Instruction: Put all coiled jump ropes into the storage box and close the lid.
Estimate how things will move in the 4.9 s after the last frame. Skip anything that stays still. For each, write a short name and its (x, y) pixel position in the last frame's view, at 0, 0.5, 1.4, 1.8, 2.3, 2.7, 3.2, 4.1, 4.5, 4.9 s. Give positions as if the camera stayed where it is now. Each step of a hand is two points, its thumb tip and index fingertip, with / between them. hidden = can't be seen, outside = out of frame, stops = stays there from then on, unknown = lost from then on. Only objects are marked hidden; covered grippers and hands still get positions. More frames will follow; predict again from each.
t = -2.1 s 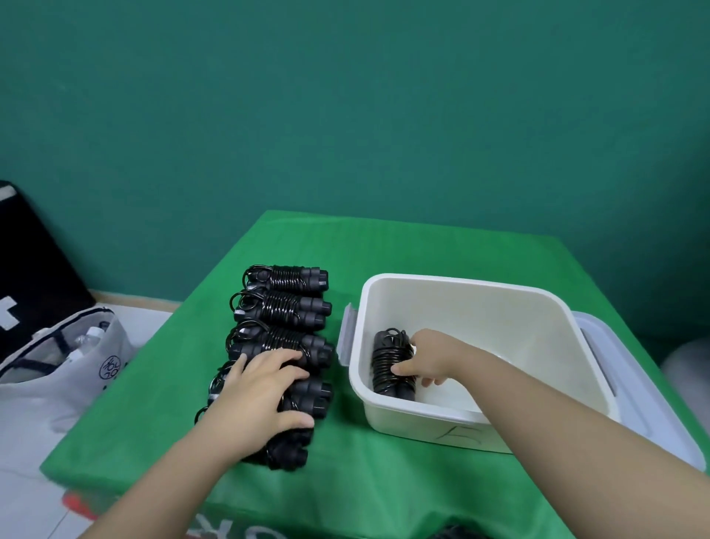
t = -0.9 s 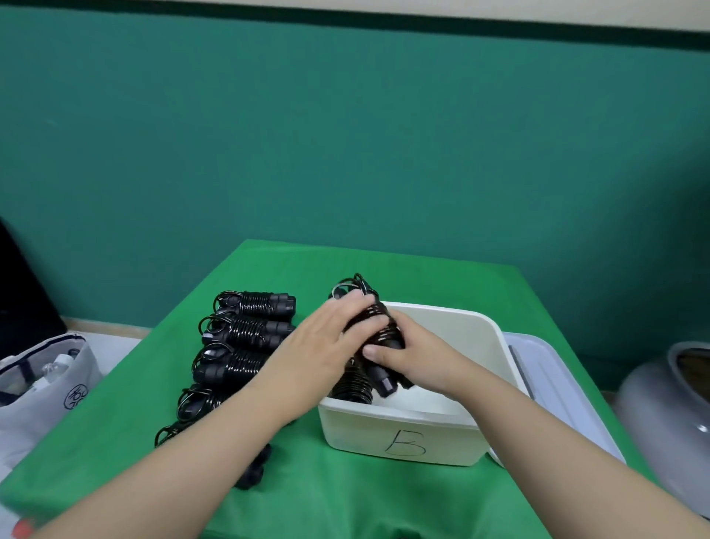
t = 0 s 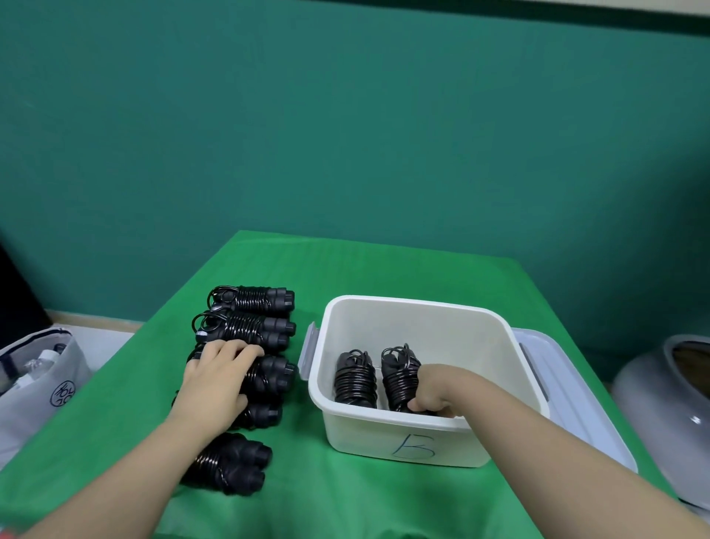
black coiled jump rope: (355, 381) (355, 381) (355, 381) (355, 381) (364, 387) (363, 386) (366, 367) stops
black coiled jump rope: (401, 380) (404, 389) (433, 386) (424, 389) (421, 380) stops
black coiled jump rope: (244, 372) (336, 330) (467, 365) (463, 388) (448, 384) (434, 383) (433, 383) (462, 390) stops
black coiled jump rope: (246, 327) (246, 327) (246, 327) (246, 327) (246, 327) (246, 327) (244, 325) (256, 283) (432, 328) (437, 341)
left hand: (242, 392)/(262, 344) (318, 359)/(338, 309) (409, 412)/(429, 401) (422, 421)/(421, 376) (374, 361)/(377, 346) (356, 355)/(379, 348) (276, 332)/(281, 299) (267, 320)/(273, 267) (421, 366)/(463, 334) (433, 381)/(435, 329)
right hand: (414, 402)/(426, 401) (408, 383)/(426, 398) (456, 383)/(474, 363) (442, 416)/(467, 392) (431, 418)/(450, 415) (419, 415)/(429, 411) (423, 406)/(436, 412) (452, 323)/(450, 351) (464, 313)/(436, 335) (447, 331)/(436, 343)

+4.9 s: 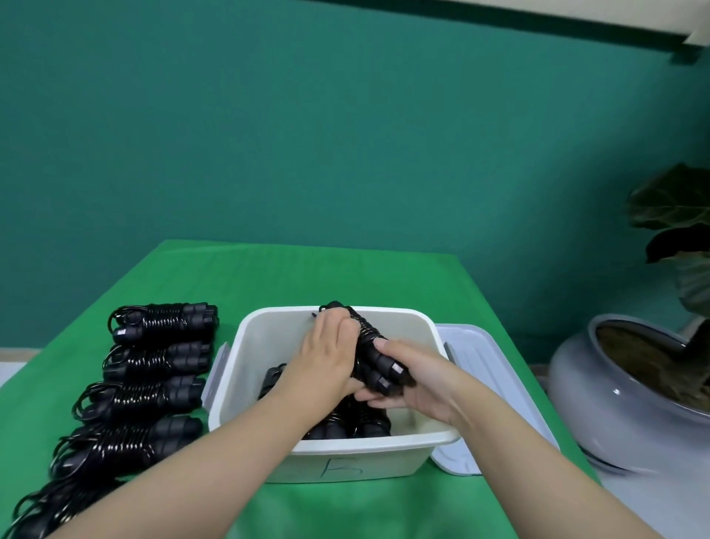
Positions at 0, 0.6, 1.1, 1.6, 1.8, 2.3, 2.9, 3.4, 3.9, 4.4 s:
black coiled jump rope: (372, 419) (370, 403) (363, 401) (363, 401) (364, 401) (366, 404) (365, 402) stops
black coiled jump rope: (364, 349) (414, 368) (395, 384) (400, 398) (399, 401) (398, 401) (398, 402) (387, 396) stops
left hand: (361, 392)/(356, 337) (375, 427)/(388, 397) (375, 423)/(389, 396) (370, 422)/(382, 390) (369, 429)/(385, 396) (368, 425)/(373, 365) (370, 418)/(379, 366) (366, 415)/(373, 367) (240, 307)/(251, 289) (110, 416)/(63, 413)
right hand: (369, 339)/(363, 350) (418, 355)/(392, 332) (399, 394)/(398, 372) (394, 383)/(389, 352) (383, 385)/(385, 367) (390, 383)/(392, 355) (388, 398)/(379, 378) (365, 423)/(387, 350) (342, 422)/(369, 352) (342, 427)/(367, 355)

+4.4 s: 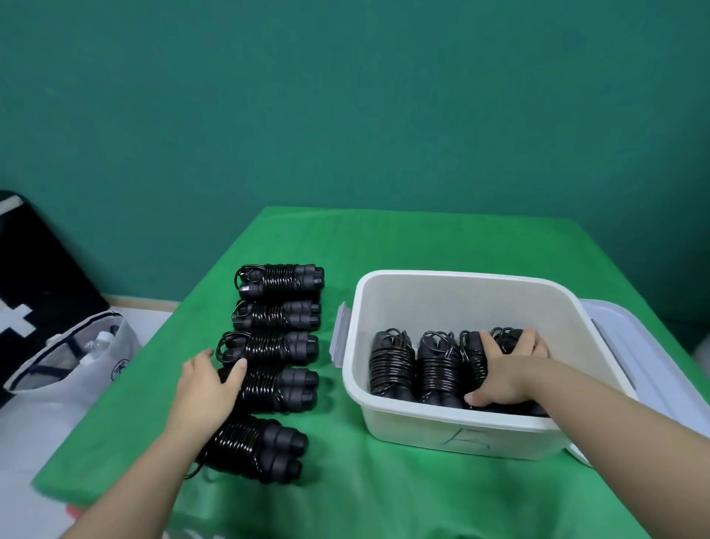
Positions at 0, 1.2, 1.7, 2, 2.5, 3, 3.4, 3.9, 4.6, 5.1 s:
black coiled jump rope: (514, 369) (519, 354) stops
black coiled jump rope: (263, 389) (293, 262) (473, 298) (478, 350) (479, 352) (465, 352) (428, 347) (420, 351) stops
black coiled jump rope: (246, 448) (275, 351) (444, 353) (435, 370) (420, 357) (394, 352) (387, 356) (387, 338) stops
black coiled jump rope: (270, 348) (270, 348) (270, 348) (270, 348) (270, 348) (270, 348) (270, 348) (270, 348) (271, 351) (270, 373)
black coiled jump rope: (277, 315) (277, 315) (277, 315) (277, 315) (277, 315) (277, 315) (277, 315) (277, 315) (277, 316) (278, 330)
left hand: (243, 361)/(207, 354) (267, 235)/(219, 237) (452, 272)/(425, 264) (446, 326)/(424, 292) (407, 352)/(443, 360) (407, 355)/(405, 347) (400, 339)/(405, 339) (369, 301)/(375, 289) (247, 302)/(233, 326) (235, 324)/(231, 342)
right hand: (459, 397)/(482, 325) (451, 328)/(472, 296) (457, 334)/(471, 310) (457, 353)/(484, 345) (462, 336)/(478, 357) (451, 359)/(461, 353) (401, 346)/(434, 344) (400, 356)/(443, 337) stops

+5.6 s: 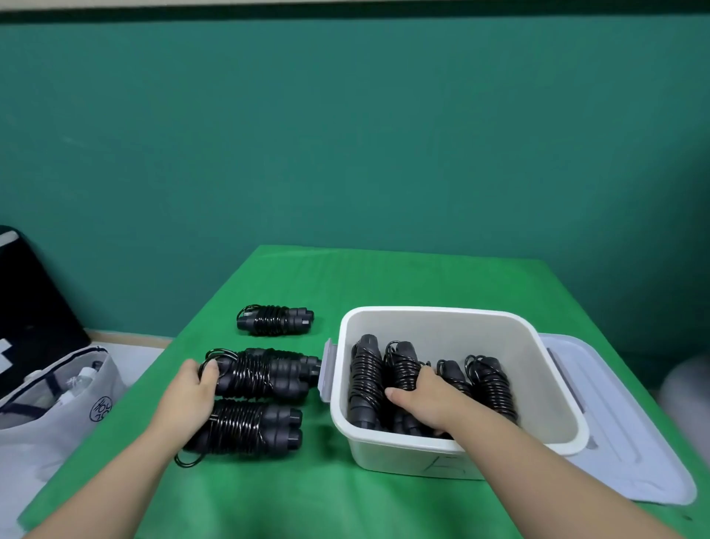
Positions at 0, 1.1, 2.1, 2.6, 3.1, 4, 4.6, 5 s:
black coiled jump rope: (244, 429) (475, 384) (491, 364) (454, 380) (455, 385) (446, 386) stops
black coiled jump rope: (257, 374) (503, 327) (505, 345) (501, 351) (500, 354) (479, 365) (482, 381) (479, 378)
left hand: (211, 357)/(205, 381) (457, 284)/(444, 288) (465, 371)/(504, 340) (446, 370)/(481, 372) (471, 394)/(463, 351) (473, 398)/(448, 337) stops
right hand: (385, 389)/(414, 381) (503, 349)/(541, 347) (521, 369)/(536, 370) (511, 359)/(531, 360) (510, 360)/(531, 359) (488, 364)/(504, 356) (465, 372)/(495, 364) (463, 372)/(484, 354)

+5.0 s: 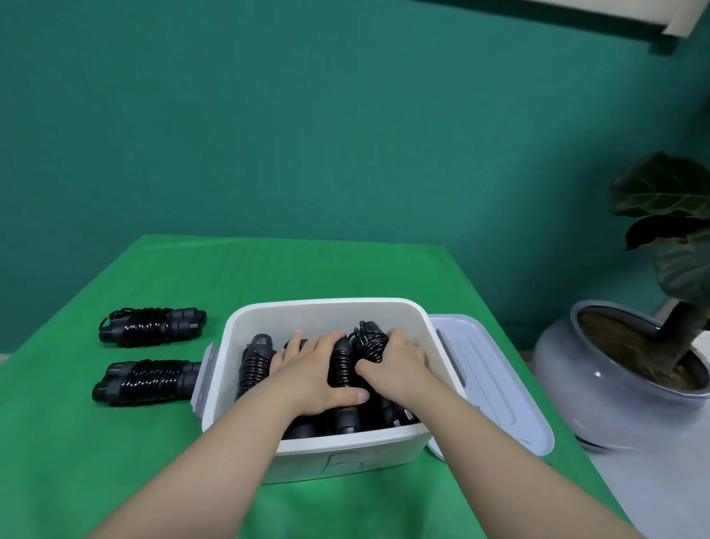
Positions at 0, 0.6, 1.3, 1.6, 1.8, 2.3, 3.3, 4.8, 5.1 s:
black coiled jump rope: (378, 367) (381, 374) (386, 380) (384, 379) (382, 377) (383, 367) (375, 369) (381, 354) (387, 366)
black coiled jump rope: (148, 382) (148, 382) (168, 350) (159, 375) (154, 391) (156, 409) (84, 390) (277, 398) (275, 397)
black coiled jump rope: (152, 326) (152, 326) (168, 325) (165, 340) (160, 347) (140, 361) (151, 279) (305, 335) (354, 346)
left hand: (367, 391)/(346, 325) (170, 340)/(143, 317) (185, 304)/(156, 307) (168, 315)/(154, 327) (166, 324)/(149, 331) (171, 370)/(127, 346) (163, 313)/(143, 246) (298, 350)/(294, 283) (353, 374)/(351, 304)
right hand: (361, 363)/(383, 342) (339, 359)/(379, 319) (341, 363)/(375, 320) (341, 360)/(376, 319) (339, 359)/(379, 321) (339, 358)/(377, 325) (340, 360)/(381, 325) (335, 397)/(345, 325) (347, 387)/(360, 313)

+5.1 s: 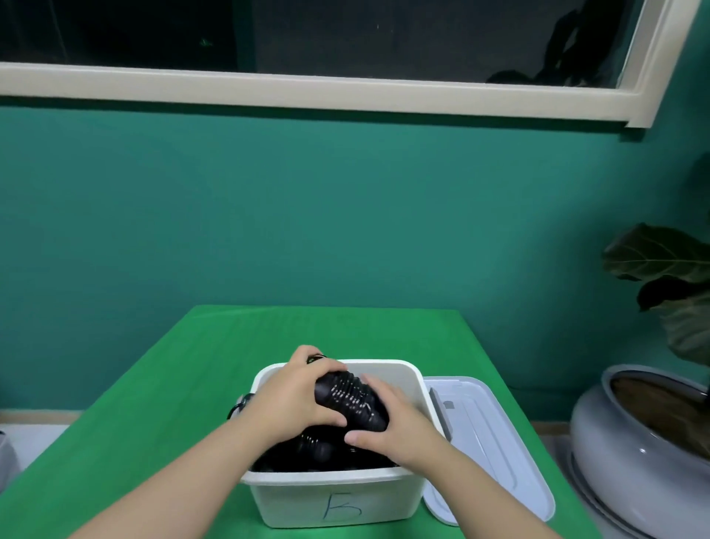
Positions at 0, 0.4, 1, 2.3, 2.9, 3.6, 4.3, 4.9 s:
black coiled jump rope: (380, 418) (386, 433) (388, 423) (383, 435) (382, 443) (377, 450) (367, 453) (365, 440)
black coiled jump rope: (283, 436) (265, 423) (265, 423) (265, 423) (265, 423) (265, 423) (265, 423) (281, 433)
black coiled jump rope: (347, 398) (403, 365) (417, 395) (406, 407) (404, 413) (398, 412) (388, 421) (392, 418)
left hand: (347, 423)/(349, 364) (382, 418)/(388, 382) (409, 444)/(390, 385) (385, 389)/(386, 400) (390, 434)/(390, 386) (395, 427)/(384, 402) (394, 456)/(382, 395) (316, 450)/(318, 402)
right hand: (343, 435)/(358, 372) (383, 380)/(395, 376) (409, 386)/(418, 391) (394, 403)/(403, 356) (397, 406)/(396, 371) (391, 402)/(394, 364) (387, 413)/(387, 372) (362, 417)/(388, 374)

